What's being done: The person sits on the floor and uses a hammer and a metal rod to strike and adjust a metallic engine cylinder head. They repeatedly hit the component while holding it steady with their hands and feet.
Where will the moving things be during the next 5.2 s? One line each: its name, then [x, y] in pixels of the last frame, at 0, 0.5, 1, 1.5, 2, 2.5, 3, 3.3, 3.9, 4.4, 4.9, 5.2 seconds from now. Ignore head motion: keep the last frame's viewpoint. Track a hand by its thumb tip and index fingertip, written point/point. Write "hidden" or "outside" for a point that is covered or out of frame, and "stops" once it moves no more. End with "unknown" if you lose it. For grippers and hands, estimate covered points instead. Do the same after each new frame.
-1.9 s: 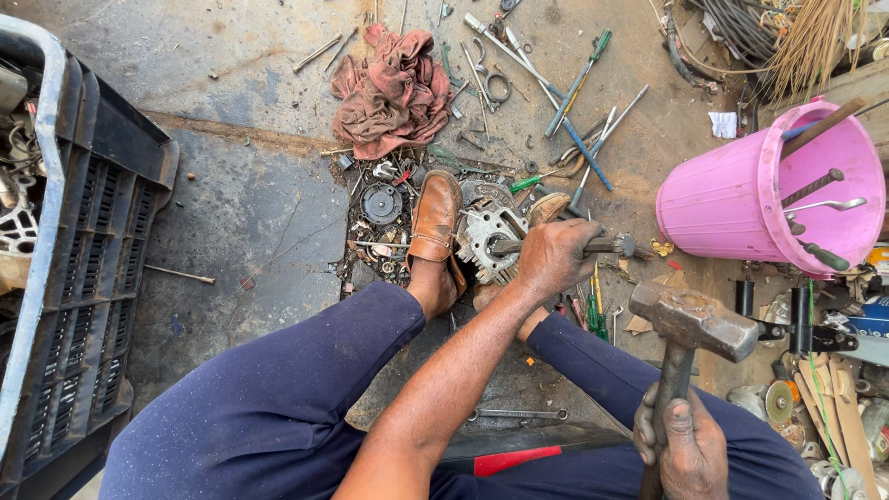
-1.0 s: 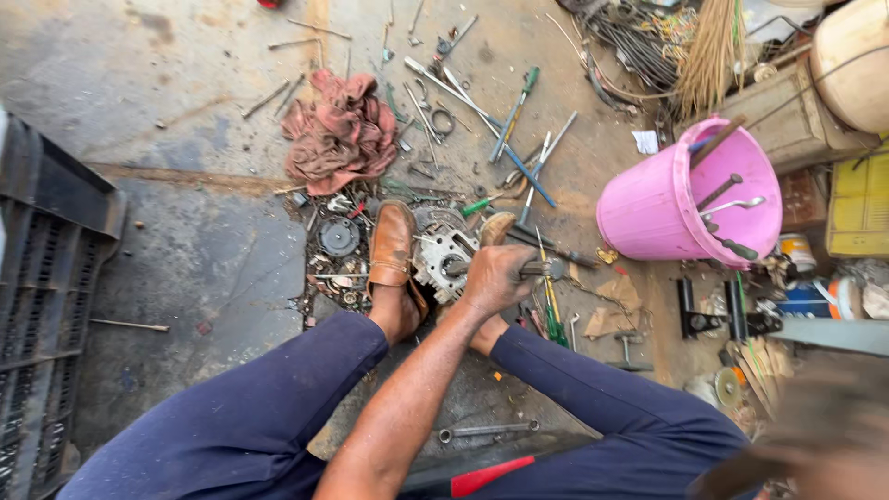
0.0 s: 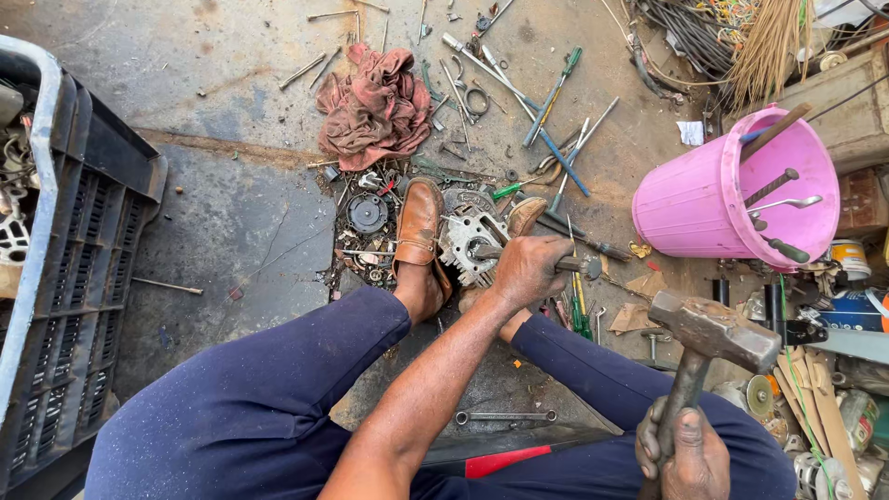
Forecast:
steel sledge hammer: [690, 375] [670, 372] [666, 365] [641, 331] [628, 364] [734, 375] [696, 360] [732, 370] [807, 392] [695, 377] [663, 377] [661, 376]
metal rod chisel: [542, 260] [545, 255] [543, 250] [538, 256] [527, 254] [542, 258] [536, 249] stops
left hand: [567, 269]/[568, 255] [568, 261]/[569, 248] [570, 261]/[570, 250] [561, 267]/[566, 249] [555, 260]/[553, 246] [560, 267]/[558, 254] [554, 260]/[556, 245] [554, 255]/[552, 242] [563, 257]/[560, 242] [557, 257]/[552, 239] [564, 251]/[557, 232] [560, 255]/[558, 234]
right hand: [694, 407]/[655, 414] [678, 405]/[638, 408] [677, 401]/[641, 397] [621, 360]/[609, 358] [612, 344]/[605, 352] [738, 422]/[685, 411] [674, 396]/[636, 389] [579, 370]/[571, 369] [780, 434]/[728, 400] [698, 414]/[654, 393] [666, 404]/[631, 391] [665, 402]/[630, 390]

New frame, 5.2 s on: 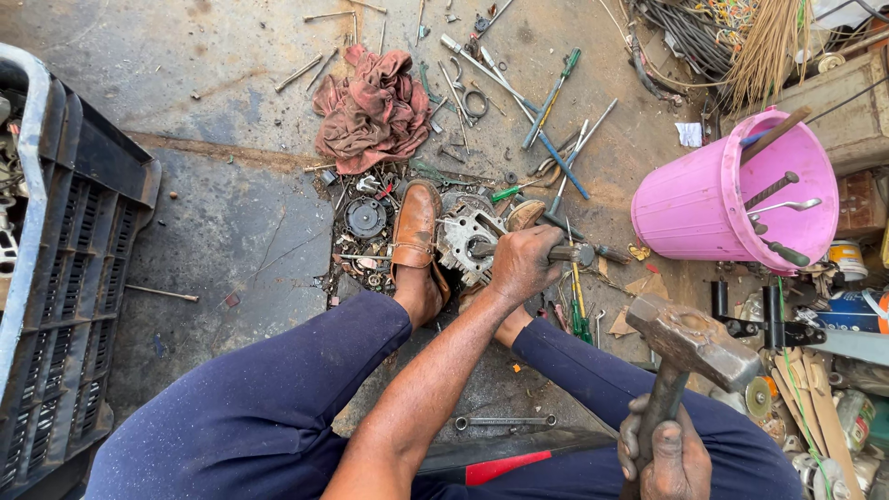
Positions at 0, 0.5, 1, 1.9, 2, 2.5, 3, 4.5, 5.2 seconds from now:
steel sledge hammer: [668, 389] [653, 363] [693, 350] [682, 331] [790, 425] [655, 351] outside [478, 428] [483, 387]
metal rod chisel: [536, 251] [532, 250] [531, 246] [517, 226] [522, 270] [536, 247] [528, 236] [538, 274] [608, 105]
left hand: [561, 262]/[560, 241] [564, 256]/[559, 244] [559, 252]/[555, 244] [546, 244]/[546, 250] [550, 261]/[548, 254] [557, 252]/[555, 240] [549, 244]/[549, 233] [643, 233]/[557, 278] [592, 158]/[590, 187]
right hand: [673, 417]/[636, 402] [661, 394]/[626, 378] [693, 383]/[655, 365] [671, 415]/[653, 415] [723, 408]/[690, 399] [667, 377]/[629, 370] [550, 312]/[536, 331] [461, 412]/[463, 420] [462, 374]/[464, 376]

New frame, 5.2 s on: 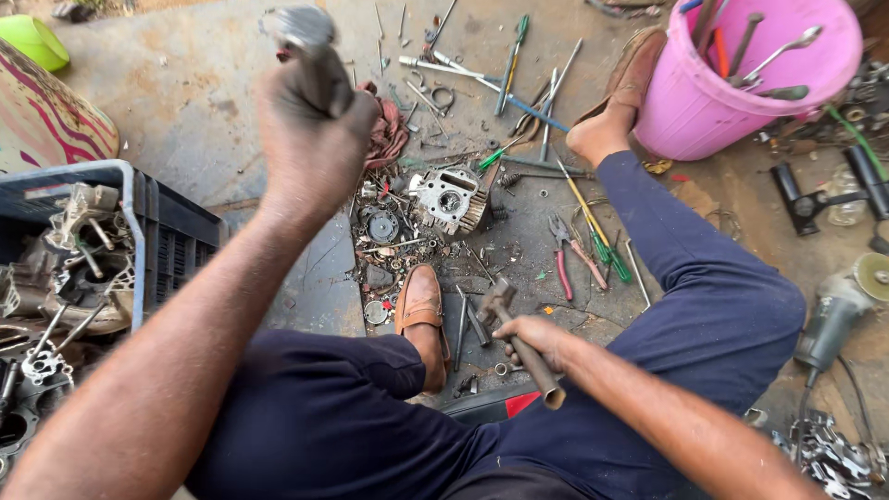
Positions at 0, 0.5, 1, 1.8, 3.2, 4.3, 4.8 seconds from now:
steel sledge hammer: [521, 340] [502, 332] [475, 343] [482, 350] stops
metal rod chisel: [317, 67] [393, 141] [437, 122] [445, 115] [452, 122] [449, 167] [435, 186]
left hand: [358, 100]/[333, 117] [389, 214]/[372, 203] [424, 225]/[402, 203] [427, 214]/[414, 187] [440, 219]/[420, 204] [422, 246]/[407, 243] [379, 251]/[376, 248]
right hand: [495, 332]/[501, 335] [487, 335]/[492, 343] [468, 345]/[484, 359] [473, 347]/[488, 363] stops

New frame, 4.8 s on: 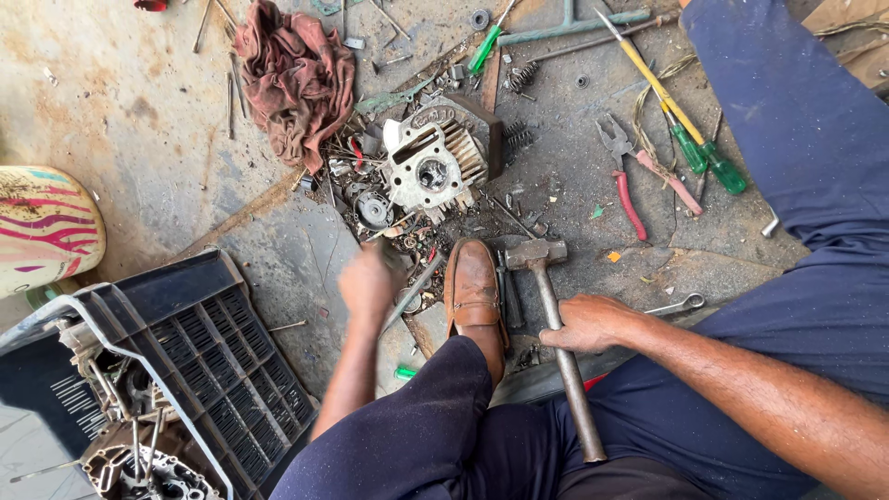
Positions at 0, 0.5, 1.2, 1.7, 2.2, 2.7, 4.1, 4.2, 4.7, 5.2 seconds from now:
left hand: [394, 253]/[389, 250] [423, 221]/[382, 141] [413, 180]/[402, 169] [410, 160]/[405, 169] [397, 167]/[390, 167] [396, 172]/[394, 179] [418, 187]/[412, 199] [413, 188]/[410, 198] [406, 196]/[403, 202] [425, 199]/[412, 197]

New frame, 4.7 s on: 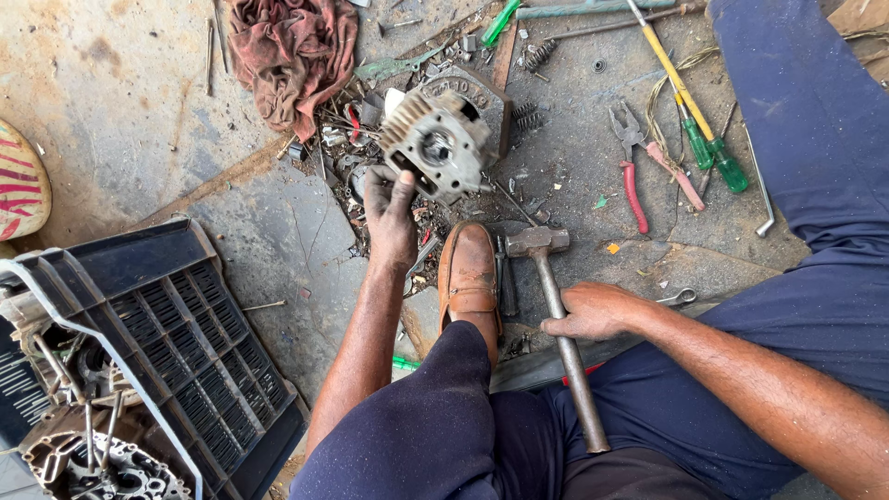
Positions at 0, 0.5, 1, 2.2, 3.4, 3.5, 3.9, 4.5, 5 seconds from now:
steel sledge hammer: [561, 325] [562, 325] [563, 325] [563, 323] [568, 323] [568, 323] [568, 323] [583, 323] [583, 323]
finned engine cylinder head: [435, 143] [445, 143] [446, 148] [447, 144] [443, 129] [442, 127] [444, 134] [449, 131] [452, 140]
left hand: [406, 171]/[401, 177] [428, 176]/[412, 173] [431, 188]/[417, 181] [426, 177]/[417, 180] [447, 177]/[420, 169] [439, 175]/[415, 165] [435, 181]/[416, 172] [433, 184]/[419, 175] [440, 190]/[427, 186]
right hand: [546, 328]/[576, 326] [545, 326]/[577, 327] [547, 326]/[579, 328] [547, 325]/[579, 328] [551, 326]/[583, 328] [551, 327]/[582, 327] [544, 325]/[585, 326] [568, 233]/[602, 224] [680, 55]/outside

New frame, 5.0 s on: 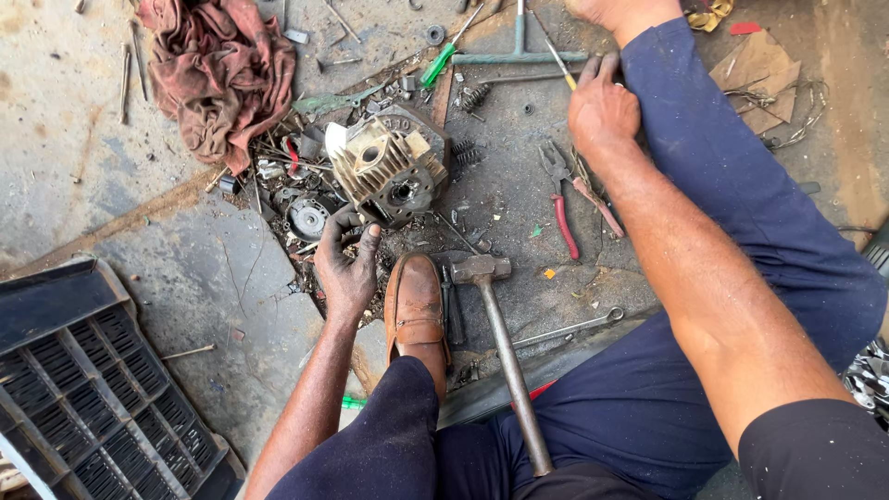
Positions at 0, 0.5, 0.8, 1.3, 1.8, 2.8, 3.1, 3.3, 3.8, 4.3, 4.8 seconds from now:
long dark-handled screwdriver: [556, 75] [586, 106] [574, 138] [495, 293] [465, 306] [409, 360] [345, 421] [351, 426] [409, 379] hidden hidden
yellow-shaft screwdriver with green handle: [569, 79] [572, 132] [556, 142] [516, 198] [516, 198] [516, 198] [516, 198] [516, 198] hidden hidden hidden
left hand: [375, 223]/[362, 219] [379, 222]/[365, 217] [378, 224]/[362, 216] [458, 270]/[441, 243] [477, 266]/[477, 226] [466, 257]/[462, 220] [454, 235]/[448, 214] [408, 245]/[384, 212] [91, 465]/[62, 436] outside outside
right hand: [594, 106]/[605, 57] [580, 120]/[584, 111] [570, 129]/[577, 117] [554, 325]/[533, 269] [531, 335]/[513, 267] [527, 356]/[501, 313] [467, 352]/[457, 316] [446, 331]/[452, 305] [436, 318]/[427, 284] [431, 330]/[427, 282] [414, 326]/[407, 271]

